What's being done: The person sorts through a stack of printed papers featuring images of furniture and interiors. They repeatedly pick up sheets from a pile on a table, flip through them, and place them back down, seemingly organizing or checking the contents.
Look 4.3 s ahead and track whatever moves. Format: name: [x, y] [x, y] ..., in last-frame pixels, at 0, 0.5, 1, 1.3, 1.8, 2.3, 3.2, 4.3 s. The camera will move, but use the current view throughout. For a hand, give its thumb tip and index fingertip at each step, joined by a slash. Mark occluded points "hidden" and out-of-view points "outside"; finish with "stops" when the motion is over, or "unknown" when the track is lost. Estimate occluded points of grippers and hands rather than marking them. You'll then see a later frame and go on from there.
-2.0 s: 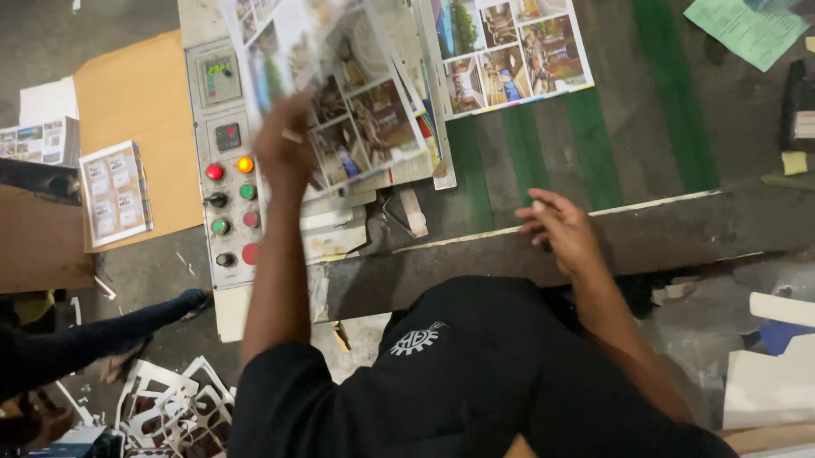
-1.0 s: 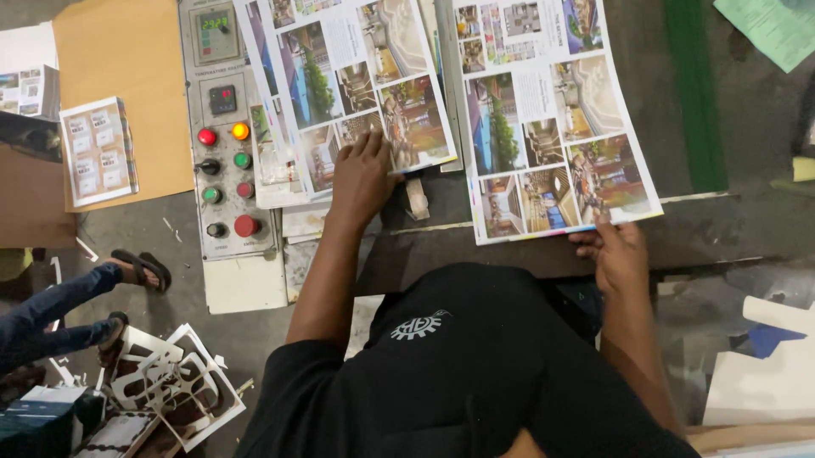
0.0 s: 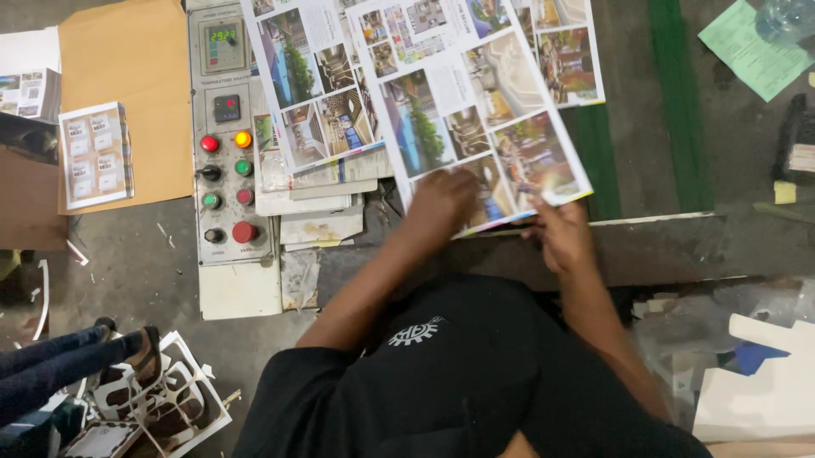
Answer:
printed brochure sheet: [461, 102] [562, 140] [553, 128] [541, 97] [565, 74] hidden hidden hidden
printed brochure sheet: [312, 79] [344, 76] [355, 71] [354, 78] [453, 105] [548, 140] [555, 118] hidden
printed brochure sheet: hidden hidden hidden hidden [308, 73] [349, 72] [371, 73] [543, 134]
left hand: [475, 204]/[473, 194] [372, 152]/[362, 126] [376, 134]/[373, 139] [381, 143]/[377, 147] [498, 229]/[499, 214] [379, 139]/[366, 112] [389, 129]/[380, 133] [380, 139]/[364, 109]
right hand: [537, 199]/[532, 191] [628, 240]/[627, 233] [599, 234]/[596, 229] [593, 193]/[590, 190] [526, 206]/[519, 200] [626, 240]/[624, 232] [601, 205]/[599, 199] [618, 234]/[618, 227]

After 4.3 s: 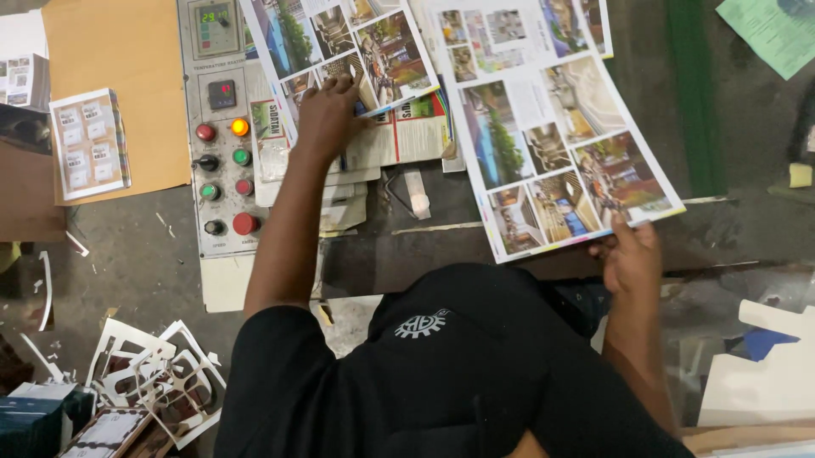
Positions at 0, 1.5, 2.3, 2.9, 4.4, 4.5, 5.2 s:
printed brochure sheet: [541, 114] [572, 59] hidden hidden hidden hidden hidden
printed brochure sheet: [344, 53] [439, 83] [558, 125] [551, 104] hidden hidden hidden
printed brochure sheet: hidden [297, 64] [344, 51] [356, 61] [562, 124] [559, 125] [541, 81]
printed brochure sheet: hidden hidden hidden hidden [340, 57] [337, 50] [370, 57]
left hand: [372, 124]/[355, 92] [483, 213]/[480, 202] [358, 118]/[350, 108] [378, 125]/[371, 131] [357, 117]/[342, 112] [351, 102]/[348, 107] [391, 136]/[388, 131]
right hand: [618, 216]/[618, 209] [522, 203]/[514, 193] [627, 226]/[621, 220] [593, 212]/[588, 207] [613, 230]/[611, 222] [611, 232]/[608, 225] [586, 175]/[580, 173]

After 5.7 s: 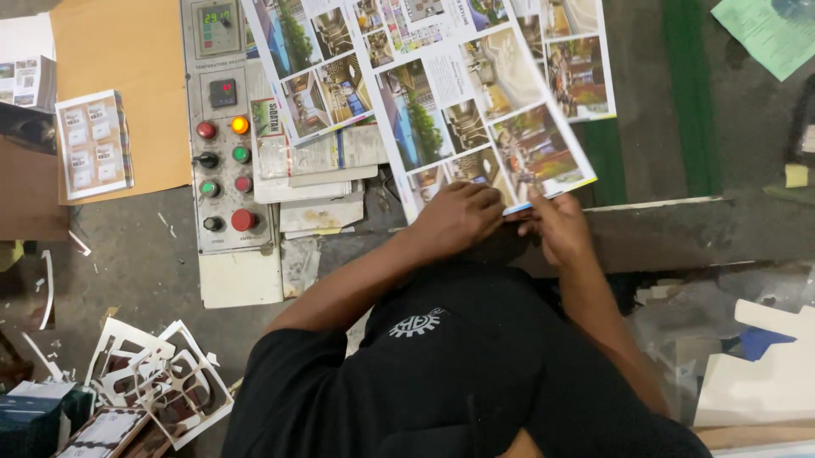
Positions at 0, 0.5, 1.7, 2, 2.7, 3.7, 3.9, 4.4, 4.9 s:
printed brochure sheet: [461, 87] [556, 123] [545, 74] [544, 65] hidden hidden hidden hidden hidden
printed brochure sheet: [308, 66] [352, 53] [387, 75] [385, 41] [559, 105] [544, 76] [580, 52] [580, 52] hidden
printed brochure sheet: hidden hidden hidden [432, 111] [371, 70] [372, 61] [425, 70] [514, 102] [565, 128]
printed brochure sheet: hidden hidden hidden hidden hidden hidden [315, 55] [315, 55] [356, 47]
left hand: [500, 223]/[494, 214] [370, 123]/[358, 100] [384, 119]/[360, 133] [382, 115]/[384, 116] [406, 165]/[392, 128] [388, 137]/[392, 118] [446, 177]/[458, 156] [410, 131]/[406, 114] [356, 108]/[353, 108]
right hand: [530, 194]/[520, 195] [618, 227]/[614, 219] [589, 169]/[585, 165] [547, 190]/[541, 177] [599, 215]/[597, 210] [586, 181]/[584, 174] [542, 197]/[538, 183] [587, 202]/[583, 195] [623, 240]/[618, 235]

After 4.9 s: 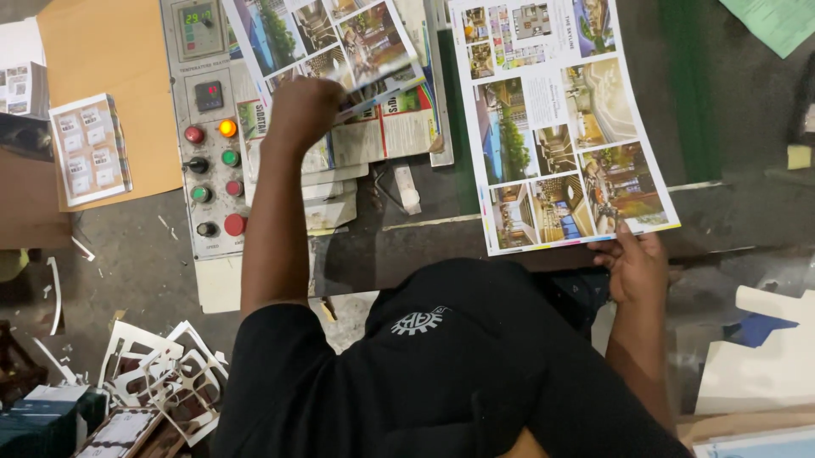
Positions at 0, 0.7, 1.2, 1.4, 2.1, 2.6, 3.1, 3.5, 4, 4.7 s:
printed brochure sheet: [558, 112] [542, 73] [561, 43] [561, 43] hidden hidden hidden hidden hidden hidden
printed brochure sheet: [325, 45] [327, 64] [402, 88] [434, 102] [574, 116] [557, 92] [542, 38] [542, 38] hidden hidden
printed brochure sheet: hidden hidden [279, 69] [279, 69] [330, 43] [332, 43] [294, 19] [410, 64] [533, 94] [537, 87]
printed brochure sheet: hidden hidden hidden hidden hidden hidden [337, 78] [337, 78] [326, 48] [327, 55]
left hand: [343, 103]/[340, 102] [369, 118]/[362, 126] [483, 211]/[477, 200] [464, 188]/[462, 180] [344, 98]/[344, 94] [340, 85]/[331, 96] [278, 64]/[282, 72] [450, 177]/[450, 166] [381, 125]/[364, 103] [356, 113]/[350, 118]
right hand: [622, 224]/[617, 219] [594, 161]/[589, 160] [512, 192]/[506, 185] [541, 182]/[532, 177] [625, 228]/[620, 217] [584, 196]/[578, 195] [564, 172]/[567, 157] [498, 166]/[491, 157] [598, 195]/[594, 191] [582, 173]/[578, 170]

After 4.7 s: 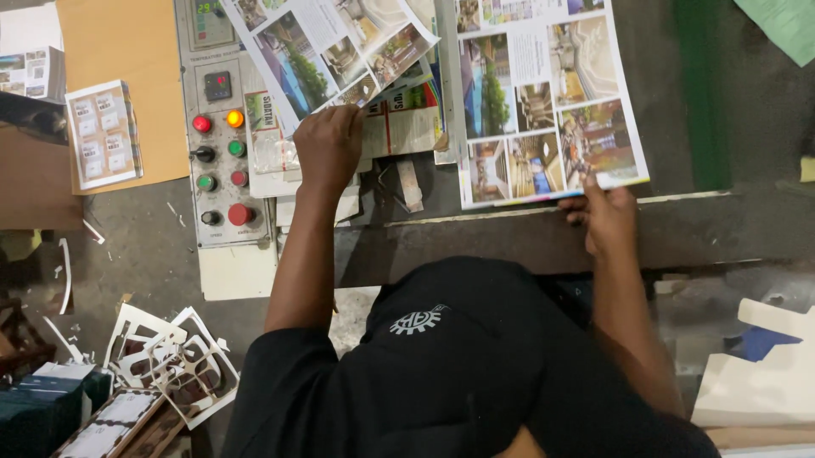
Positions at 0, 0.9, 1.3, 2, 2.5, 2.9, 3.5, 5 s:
printed brochure sheet: [545, 87] [590, 22] hidden hidden hidden hidden hidden hidden
printed brochure sheet: [334, 51] [494, 87] [571, 105] [548, 94] [550, 42] [550, 42] hidden hidden
printed brochure sheet: hidden [309, 60] [333, 47] [355, 57] [383, 68] [444, 97] [570, 115] [577, 28]
printed brochure sheet: hidden hidden hidden hidden [271, 68] [271, 68] [334, 42] [472, 95]
left hand: [361, 110]/[355, 114] [410, 138]/[409, 131] [359, 112]/[345, 104] [376, 121]/[368, 126] [430, 182]/[429, 173] [458, 180]/[459, 176] [342, 87]/[332, 88] [427, 148]/[429, 141]
right hand: [588, 176]/[584, 172] [578, 185]/[573, 180] [638, 221]/[636, 213] [601, 193]/[595, 189] [552, 186]/[549, 172] [551, 183]/[545, 183] [633, 227]/[628, 224] [569, 185]/[568, 189]

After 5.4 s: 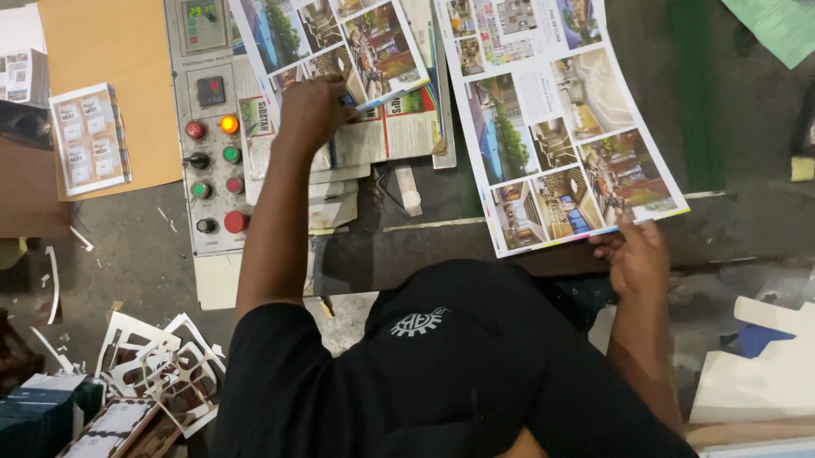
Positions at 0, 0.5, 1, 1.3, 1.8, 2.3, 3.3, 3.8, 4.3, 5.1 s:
printed brochure sheet: [554, 112] [560, 115] [533, 67] [559, 45] [559, 45] hidden hidden hidden hidden hidden
printed brochure sheet: [331, 48] [299, 25] [341, 56] [399, 82] [492, 109] [555, 119] [535, 41] [535, 41] hidden hidden
printed brochure sheet: hidden hidden hidden [277, 72] [277, 72] [329, 54] [312, 48] [352, 77] [527, 87] [561, 59]
printed brochure sheet: hidden hidden hidden hidden hidden hidden hidden hidden [346, 63] [370, 53]
left hand: [355, 115]/[343, 98] [310, 59]/[310, 67] [378, 122]/[367, 128] [461, 199]/[447, 198] [381, 110]/[368, 104] [348, 92]/[346, 91] [352, 112]/[341, 114] [404, 132]/[408, 123] [419, 150]/[419, 140] [373, 143]/[375, 137]
right hand: [624, 215]/[619, 215] [615, 225]/[610, 228] [582, 161]/[577, 165] [530, 189]/[519, 182] [587, 194]/[585, 189] [630, 226]/[628, 218] [584, 172]/[582, 160] [502, 167]/[493, 152] [583, 189]/[581, 184] [570, 134]/[566, 139]

